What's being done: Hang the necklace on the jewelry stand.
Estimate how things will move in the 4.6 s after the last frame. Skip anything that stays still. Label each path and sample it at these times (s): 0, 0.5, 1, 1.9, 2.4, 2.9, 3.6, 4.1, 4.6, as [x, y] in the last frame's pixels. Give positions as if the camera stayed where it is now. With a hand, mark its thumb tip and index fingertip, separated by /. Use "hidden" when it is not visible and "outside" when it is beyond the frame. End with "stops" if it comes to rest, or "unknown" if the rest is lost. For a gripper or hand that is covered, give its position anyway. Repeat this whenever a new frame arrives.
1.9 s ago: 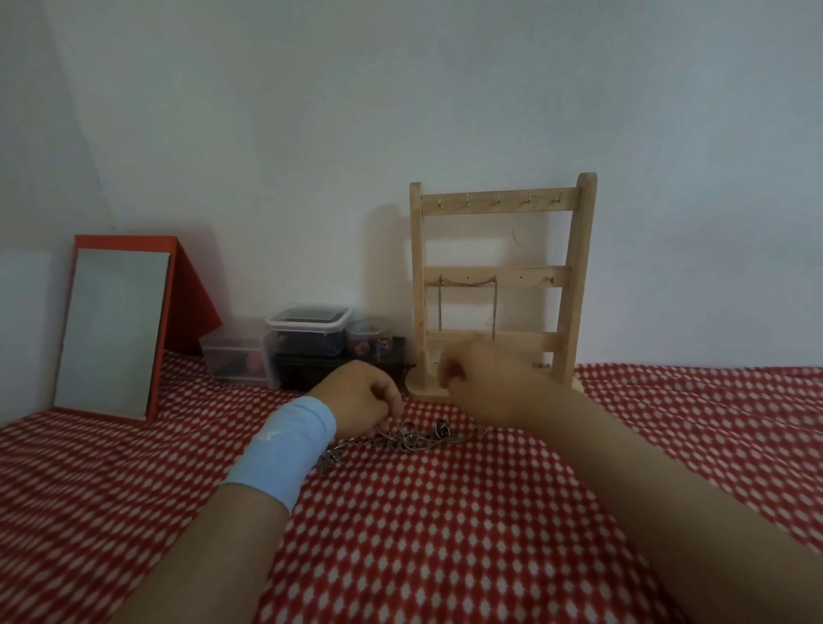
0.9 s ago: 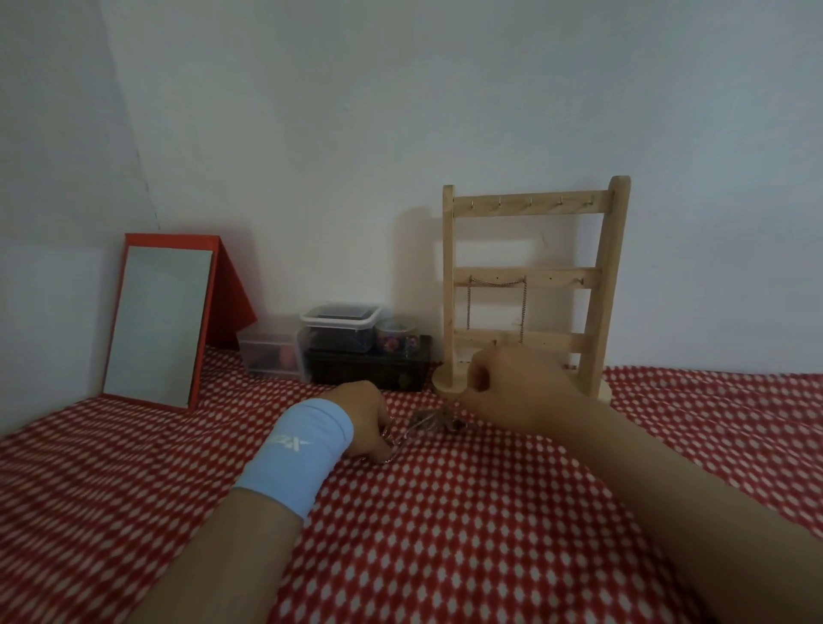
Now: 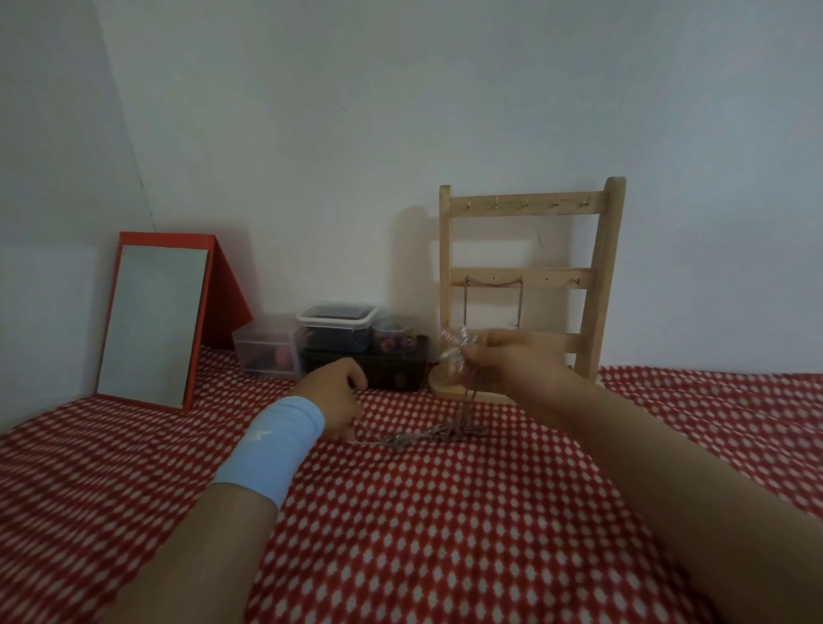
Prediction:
long thin silver necklace chain: [460, 405] [467, 422] [436, 444] [440, 400] [426, 387] [442, 399] [449, 406] [448, 405] [434, 451]
silver leaf-shaped pendant: [457, 345] [497, 350] [498, 371] [500, 415] [512, 427] [524, 439] [511, 443] stops
chunky silver link chain: [373, 441] [358, 415] [341, 463] [399, 445] [355, 447] [369, 446] [388, 446] [404, 436] hidden
silver necklace with dark ring pendant: [405, 439] [412, 430] [412, 435] [422, 433] [371, 439] hidden hidden [347, 460] [347, 460]
left hand: [345, 408]/[367, 394] [302, 390]/[312, 396] [328, 448]/[337, 420] [454, 395]/[453, 400] [395, 387]/[413, 409] [429, 418]/[436, 408] [445, 410]/[446, 408] [437, 399]/[444, 411] [410, 463]/[417, 437]
right hand: [467, 348]/[460, 365] [489, 345]/[492, 362] [496, 403]/[489, 405] [453, 373]/[453, 384] [459, 367]/[460, 386] [453, 397]/[448, 404] [457, 379]/[455, 401] [463, 380]/[468, 402] [455, 445]/[440, 423]

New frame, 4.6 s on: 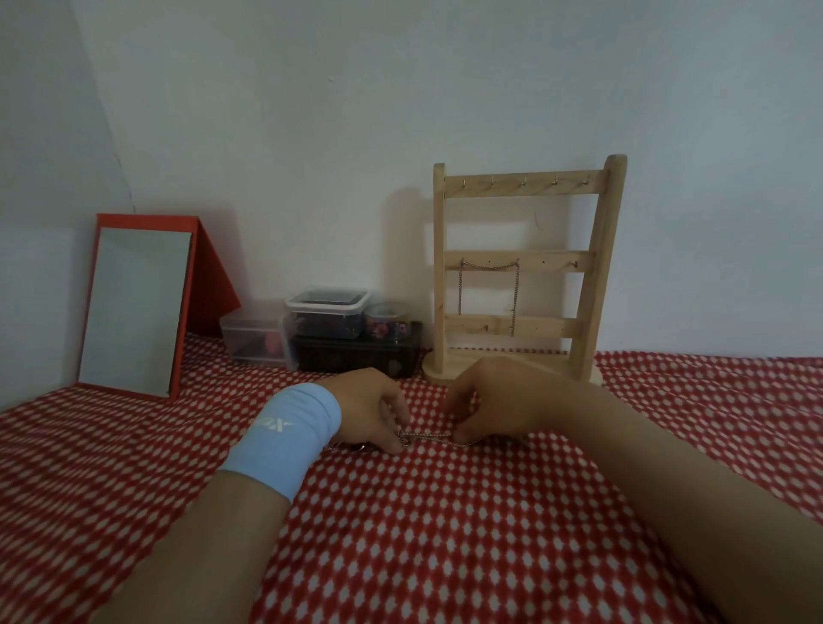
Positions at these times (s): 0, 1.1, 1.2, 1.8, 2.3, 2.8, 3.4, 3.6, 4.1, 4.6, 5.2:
long thin silver necklace chain: [428, 437] [444, 393] [440, 392] [431, 388] [429, 389] [426, 397] [414, 438] [419, 422] [423, 416] [424, 403] [428, 404]
chunky silver link chain: hidden [366, 440] [366, 440] [366, 440] [366, 440] [366, 440] [384, 434] [389, 432] [402, 428] [412, 395] [426, 400]
left hand: [404, 450]/[411, 424] [440, 381]/[444, 387] [436, 381]/[442, 384] [437, 371]/[444, 376] [436, 366]/[445, 374] [427, 379]/[432, 382] [407, 441]/[409, 424] [414, 429]/[414, 425] [417, 405]/[429, 389] [408, 368]/[416, 370] [424, 387]/[428, 382]
right hand: [449, 432]/[434, 410] [447, 385]/[446, 380] [443, 377]/[441, 383] [443, 370]/[437, 368] [445, 363]/[437, 358] [440, 389]/[435, 394] [423, 425]/[424, 426] [445, 392]/[445, 396] [430, 410]/[411, 380] [433, 382]/[415, 392] [441, 397]/[427, 386]

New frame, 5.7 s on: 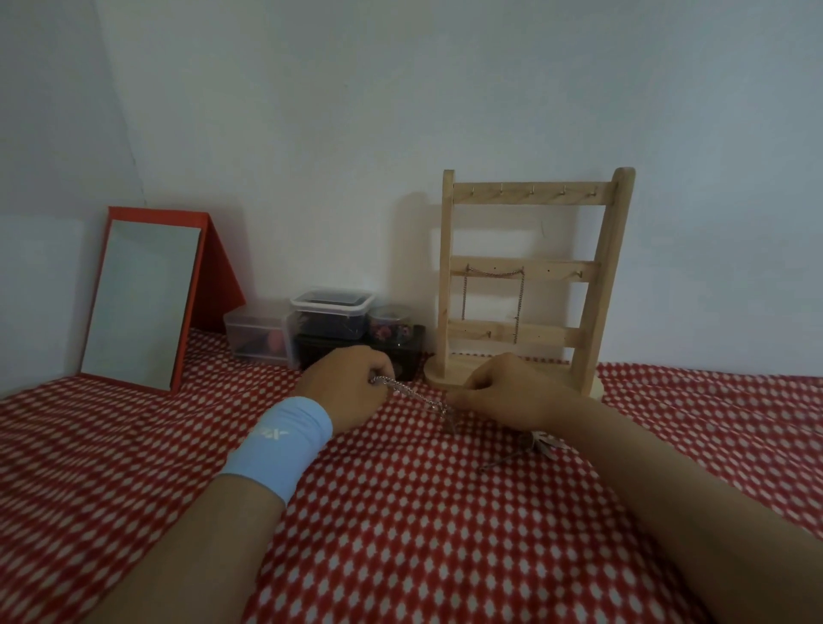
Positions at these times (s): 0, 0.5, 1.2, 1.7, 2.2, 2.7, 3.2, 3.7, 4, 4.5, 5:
long thin silver necklace chain: [424, 401] [437, 383] [430, 369] [428, 386] [435, 375] [448, 378] [448, 378] [465, 383] [454, 382] [461, 360] [442, 414]
chunky silver link chain: [401, 389] [434, 380] [415, 370] [424, 391] [444, 372] [483, 362] [476, 369] [469, 379] [413, 405] [444, 485] [444, 485]
silver necklace with dark ring pendant: [377, 437] [384, 433] [373, 424] [370, 428] [361, 433] stops
left hand: [388, 383]/[397, 390] [446, 395]/[449, 381] [405, 336]/[416, 348] [428, 356]/[435, 361] [417, 377]/[423, 369] [393, 372]/[415, 384] [377, 356]/[367, 380] [454, 407]/[456, 405] [425, 374]/[425, 401] [454, 343]/[467, 339] [420, 405]/[420, 425]
right hand: [445, 389]/[450, 409] [446, 368]/[433, 372] [439, 375]/[437, 399] [435, 372]/[443, 403] [460, 344]/[449, 372] [484, 323]/[462, 355] [472, 334]/[464, 363] [461, 337]/[451, 362] [467, 348]/[482, 383] [422, 360]/[408, 372] [454, 350]/[449, 377]

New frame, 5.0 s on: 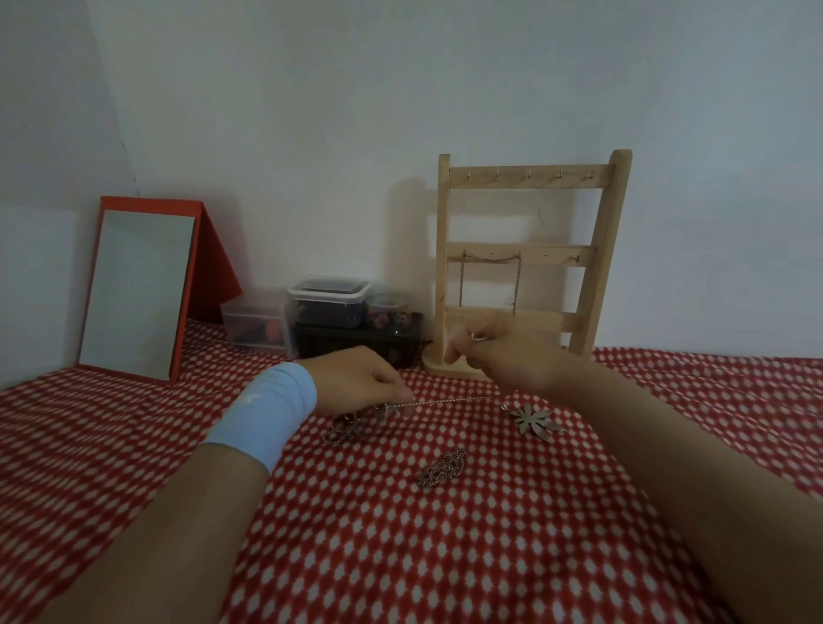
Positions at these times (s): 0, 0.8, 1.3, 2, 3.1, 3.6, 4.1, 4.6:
long thin silver necklace chain: [440, 399] [423, 395] [432, 377] [426, 375] [440, 373] [427, 336] [421, 325] [426, 407]
left hand: [418, 390]/[418, 410] [416, 392]/[425, 387] [426, 370]/[435, 365] [428, 363]/[431, 368] [445, 356]/[448, 360] [412, 324]/[418, 336] [388, 307]/[382, 313] [354, 359]/[368, 352]
right hand: [451, 335]/[446, 363] [427, 393]/[421, 397] [436, 361]/[434, 367] [431, 364]/[431, 370] [445, 339]/[433, 349] [441, 345]/[442, 362] [447, 349]/[469, 365] [453, 323]/[454, 351]

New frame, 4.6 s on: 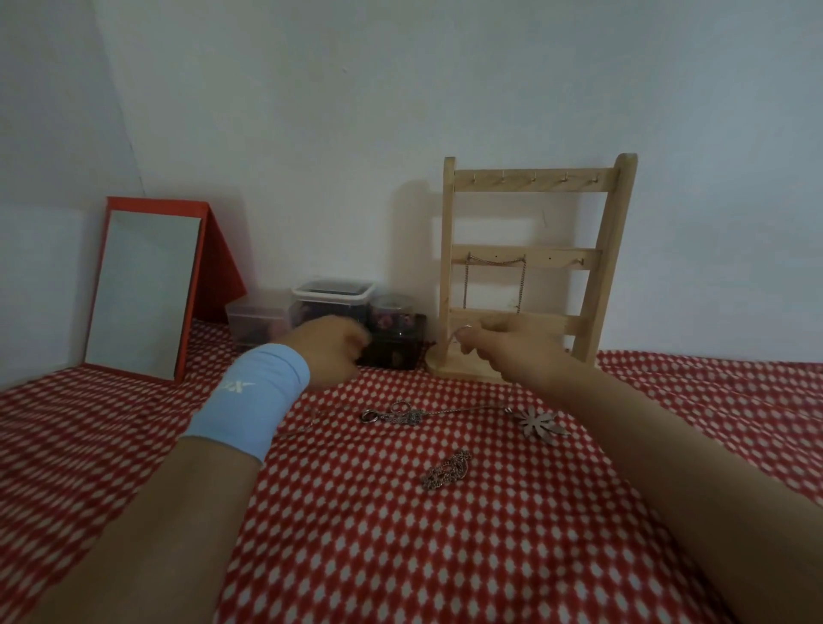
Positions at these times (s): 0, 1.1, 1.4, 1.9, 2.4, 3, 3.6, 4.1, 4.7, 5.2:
long thin silver necklace chain: [431, 409] [394, 351] [406, 460] [433, 450] [469, 429] [512, 455] [509, 453] [505, 451] stops
silver leaf-shaped pendant: [540, 425] [540, 425] [540, 425] [540, 425] [540, 425] [537, 419] [470, 356] [467, 354] [466, 357] [471, 361]
left hand: [359, 360]/[372, 353] [390, 306]/[376, 334] [398, 377]/[404, 392] [466, 316]/[475, 322] [512, 411]/[516, 402] [511, 406]/[506, 401] [471, 334]/[482, 325] stops
right hand: [458, 325]/[458, 353] [455, 345]/[446, 374] [465, 345]/[448, 338] [518, 371]/[481, 346] [529, 316]/[518, 338] [512, 367]/[519, 399] [493, 334]/[488, 341] [488, 318]/[484, 331] [484, 328]/[477, 328] [478, 330]/[473, 332]

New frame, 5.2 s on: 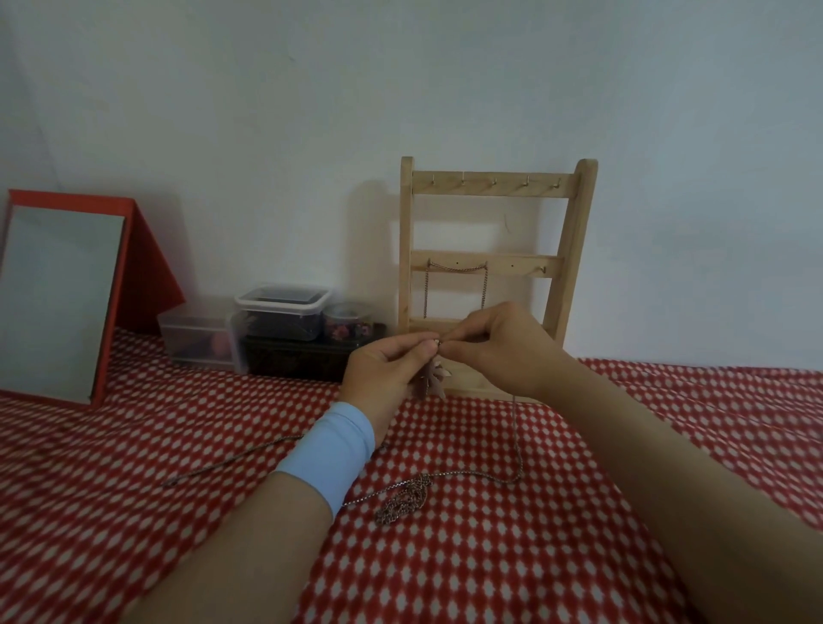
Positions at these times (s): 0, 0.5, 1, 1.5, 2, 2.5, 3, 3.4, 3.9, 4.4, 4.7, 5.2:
long thin silver necklace chain: [465, 472] [460, 473] [436, 473] [397, 483] [407, 477] [430, 468] stops
silver leaf-shaped pendant: [432, 374] [430, 377] [447, 422] stops
left hand: [433, 345]/[440, 339] [426, 344]/[435, 346] [416, 325]/[423, 334] [236, 468]/[228, 446] [367, 367]/[393, 356] [399, 327]/[404, 316] [399, 334]/[405, 322] [420, 373]/[431, 361] [410, 378]/[417, 374] [405, 363]/[413, 360] [406, 361]/[412, 358] [414, 359]/[421, 352]
right hand: [439, 342]/[433, 344] [433, 344]/[430, 351] [425, 328]/[415, 351] [390, 372]/[400, 412] [412, 351]/[416, 382] [419, 335]/[406, 340] [416, 345]/[398, 350] [417, 357]/[408, 362] [415, 367]/[411, 364] [420, 357]/[416, 356] [417, 364]/[417, 357] [422, 359]/[421, 352]

